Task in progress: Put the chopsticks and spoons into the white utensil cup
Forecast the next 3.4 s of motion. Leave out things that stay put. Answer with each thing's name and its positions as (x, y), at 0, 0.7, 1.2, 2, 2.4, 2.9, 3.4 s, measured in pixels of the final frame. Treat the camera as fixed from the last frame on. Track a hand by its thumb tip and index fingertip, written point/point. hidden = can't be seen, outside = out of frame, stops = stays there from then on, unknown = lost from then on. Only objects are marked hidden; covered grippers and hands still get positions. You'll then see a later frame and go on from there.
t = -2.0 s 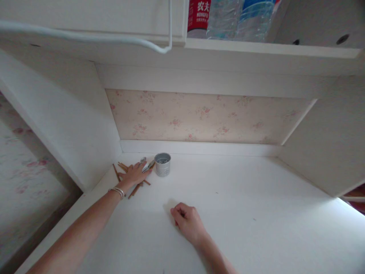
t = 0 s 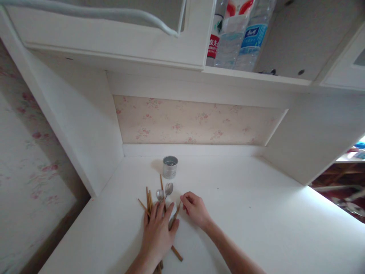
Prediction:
white utensil cup: (170, 167) (182, 161) (213, 194) (213, 201) stops
wooden chopstick: (160, 230) (161, 231) (177, 233) (184, 227) (183, 227) (192, 186) (215, 175)
wooden chopstick: (164, 195) (164, 194) (177, 195) (182, 195) stops
wooden chopstick: (171, 228) (172, 224) (185, 225) (190, 233) stops
white ceramic spoon: (170, 215) (171, 213) (185, 213) (190, 215) stops
oval metal spoon: (167, 196) (167, 196) (180, 197) (183, 199) stops
round metal spoon: (160, 198) (160, 195) (173, 197) (180, 200) stops
left hand: (175, 220)/(175, 204) (173, 214)/(172, 202) (187, 215)/(188, 204) (169, 206)/(167, 209) (176, 205)/(170, 215) (187, 175)/(185, 181) (215, 165)/(213, 166)
right hand: (183, 195)/(182, 202) (186, 164)/(185, 163) (222, 199)/(219, 197) (230, 208)/(228, 202) (227, 201)/(224, 200) (213, 212)/(218, 193) (213, 214)/(216, 194)

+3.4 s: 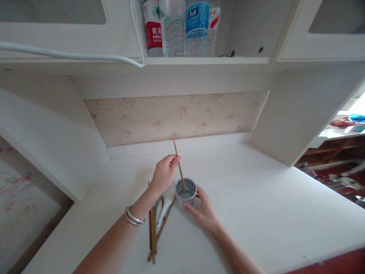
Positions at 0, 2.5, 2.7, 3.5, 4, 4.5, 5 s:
white utensil cup: (186, 193) (189, 196) (188, 196) (186, 198) (186, 199) stops
wooden chopstick: (180, 167) (187, 175) (188, 176) (189, 178) (186, 180) stops
wooden chopstick: (153, 225) (142, 175) (152, 164) (183, 178) (182, 180) stops
left hand: (179, 158)/(181, 159) (190, 208)/(190, 199) unknown
right hand: (186, 205)/(190, 185) (148, 176)/(151, 178) (158, 158)/(159, 155) (188, 173)/(186, 176) (187, 173)/(184, 180) (184, 176)/(184, 188) (192, 210)/(185, 182)

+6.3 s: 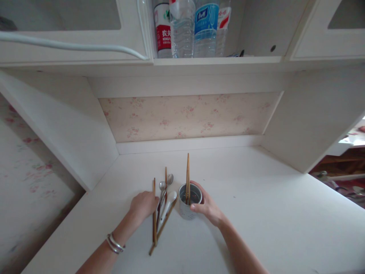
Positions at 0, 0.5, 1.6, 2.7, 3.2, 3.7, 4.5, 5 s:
wooden chopstick: (155, 212) (161, 167) (187, 178) (187, 179) (188, 178) (188, 177) (188, 179) (187, 181)
wooden chopstick: (153, 211) (153, 211) (153, 211) (153, 211) (155, 206) (152, 174) (195, 180) (194, 182)
left hand: (157, 197)/(153, 203) (160, 158)/(160, 167) (186, 181)/(187, 181) (192, 218)/(190, 192) unknown
right hand: (191, 208)/(189, 183) (191, 207)/(189, 183) (191, 207)/(188, 182) (186, 179)/(184, 187) (141, 202)/(142, 197) (143, 176)/(144, 175) (193, 176)/(193, 177) (194, 183)/(190, 181)

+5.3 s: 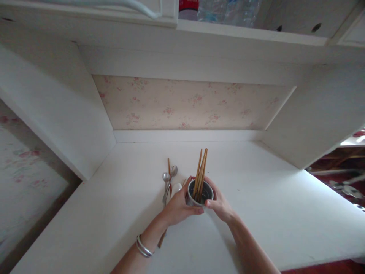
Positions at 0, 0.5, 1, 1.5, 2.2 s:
wooden chopstick: (170, 178) (170, 178) (166, 177) (163, 178) (162, 182)
left hand: (206, 215)/(198, 177) (185, 184)/(184, 182) (170, 181)/(169, 185) (169, 181)/(165, 185) (167, 183)/(163, 188)

